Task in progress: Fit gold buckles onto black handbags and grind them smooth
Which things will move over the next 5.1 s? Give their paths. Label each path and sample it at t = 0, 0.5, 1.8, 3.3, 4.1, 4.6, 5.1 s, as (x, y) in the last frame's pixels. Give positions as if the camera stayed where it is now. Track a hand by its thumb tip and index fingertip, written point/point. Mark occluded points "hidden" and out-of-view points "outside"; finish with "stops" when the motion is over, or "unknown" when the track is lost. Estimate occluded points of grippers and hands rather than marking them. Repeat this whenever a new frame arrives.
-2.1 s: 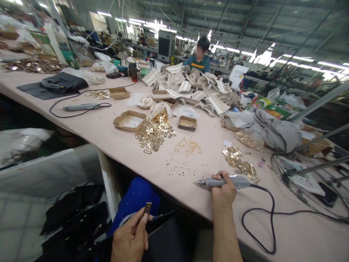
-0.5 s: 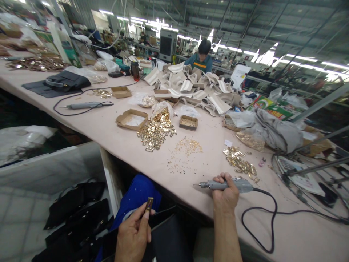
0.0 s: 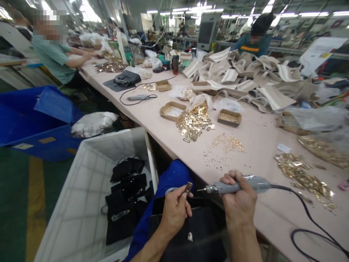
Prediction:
grey electric rotary tool: (238, 186) (221, 185) (218, 186) (218, 193) hidden hidden (286, 199)
black handbag: (194, 233) (187, 235) (185, 236) (185, 237) (179, 229) (190, 242) (203, 258)
gold buckle: (188, 188) (186, 188) (184, 189) (183, 189) (181, 188) (185, 198) (191, 211)
left hand: (187, 191)/(193, 192) (184, 191)/(191, 192) (185, 193)/(189, 196) (183, 192)/(188, 197) (185, 193)/(190, 200) unknown
right hand: (235, 173)/(239, 176) (216, 172)/(221, 174) (212, 174)/(219, 174) (205, 178)/(214, 182) unknown

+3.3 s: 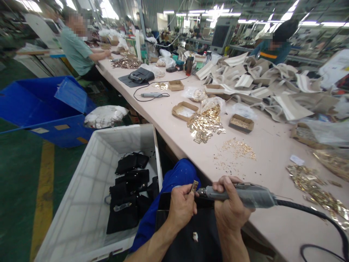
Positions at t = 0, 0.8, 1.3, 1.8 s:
grey electric rotary tool: (236, 194) hidden hidden (301, 211)
black handbag: (196, 233) (190, 225) (202, 239) (215, 256)
gold buckle: (195, 187) (193, 186) (198, 196) (204, 209)

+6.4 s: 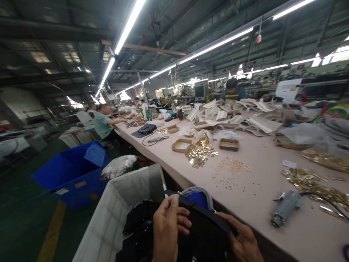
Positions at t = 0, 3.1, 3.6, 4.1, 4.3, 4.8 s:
black handbag: (202, 233) hidden hidden (196, 228) (192, 255) outside
gold buckle: hidden hidden (280, 166) (224, 185) (199, 216) (194, 234)
right hand: (222, 223)/(215, 217) (259, 161)/(266, 161) (272, 163)/(278, 168) (225, 184)/(227, 180) (199, 212)/(200, 210) (192, 223)/(194, 225)

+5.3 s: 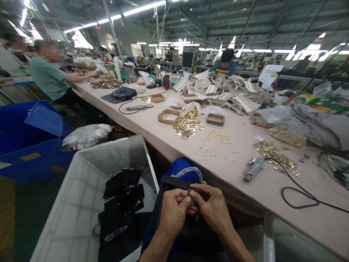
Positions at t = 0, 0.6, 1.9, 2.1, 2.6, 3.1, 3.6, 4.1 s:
black handbag: (191, 229) (190, 231) (199, 229) (199, 227) (196, 225) (183, 218) (182, 206) (181, 200)
gold buckle: (190, 198) (190, 205) (195, 198) (194, 198) (190, 196) (178, 191) (179, 181) (177, 179)
left hand: (195, 196)/(194, 198) (193, 193)/(191, 202) (197, 198)/(200, 202) (195, 198)/(201, 201) (191, 204)/(200, 198) (178, 198)/(186, 199) (177, 190)/(181, 192) (177, 183)/(184, 181)
right hand: (192, 191)/(190, 188) (193, 198)/(189, 196) (197, 194)/(198, 207) (195, 193)/(197, 207) (190, 184)/(194, 201) (179, 181)/(181, 198) (176, 179)/(181, 188) (176, 172)/(179, 184)

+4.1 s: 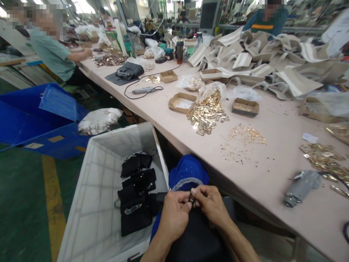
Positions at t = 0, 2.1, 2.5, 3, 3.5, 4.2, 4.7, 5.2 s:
black handbag: (197, 233) hidden hidden hidden hidden (200, 217) (195, 236) (185, 248)
gold buckle: (192, 199) hidden hidden hidden hidden (184, 203) (181, 197) (181, 197)
gold buckle backing plate: hidden hidden hidden hidden (211, 138) (202, 144) (199, 148) (182, 198)
right hand: (191, 188)/(195, 202) (213, 125)/(210, 128) (212, 129)/(214, 135) (214, 138)/(214, 138) (213, 141)/(213, 142) (206, 144)/(205, 145) (200, 149)/(201, 151) (180, 199)/(181, 193)

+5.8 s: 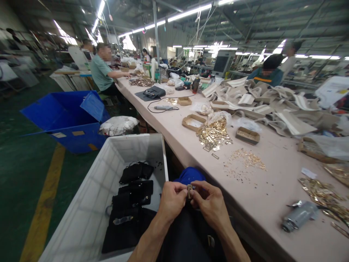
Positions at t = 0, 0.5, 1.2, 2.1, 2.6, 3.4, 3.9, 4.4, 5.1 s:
black handbag: (190, 233) (190, 234) (191, 241) (197, 238) (199, 236) (195, 237) (195, 243) (190, 245) (208, 235)
gold buckle: (189, 192) (190, 192) (192, 191) (194, 192) (192, 192) (189, 191) (189, 194) (189, 205) (201, 195)
gold buckle backing plate: (190, 191) (191, 192) (192, 191) (194, 192) (192, 192) (189, 191) (189, 194) (189, 205) (201, 195)
left hand: (189, 189)/(192, 194) (190, 190)/(192, 193) (191, 189)/(192, 191) (194, 187)/(196, 192) (195, 188)/(195, 197) (190, 189)/(191, 193) (192, 191)/(192, 194) (194, 201)/(193, 204) (201, 199)/(203, 196)
right hand: (190, 189)/(190, 185) (190, 190)/(191, 186) (192, 196)/(192, 192) (194, 196)/(192, 202) (196, 200)/(191, 204) (191, 196)/(188, 202) (200, 195)/(198, 196) (210, 221)/(211, 217) (206, 187)/(202, 197)

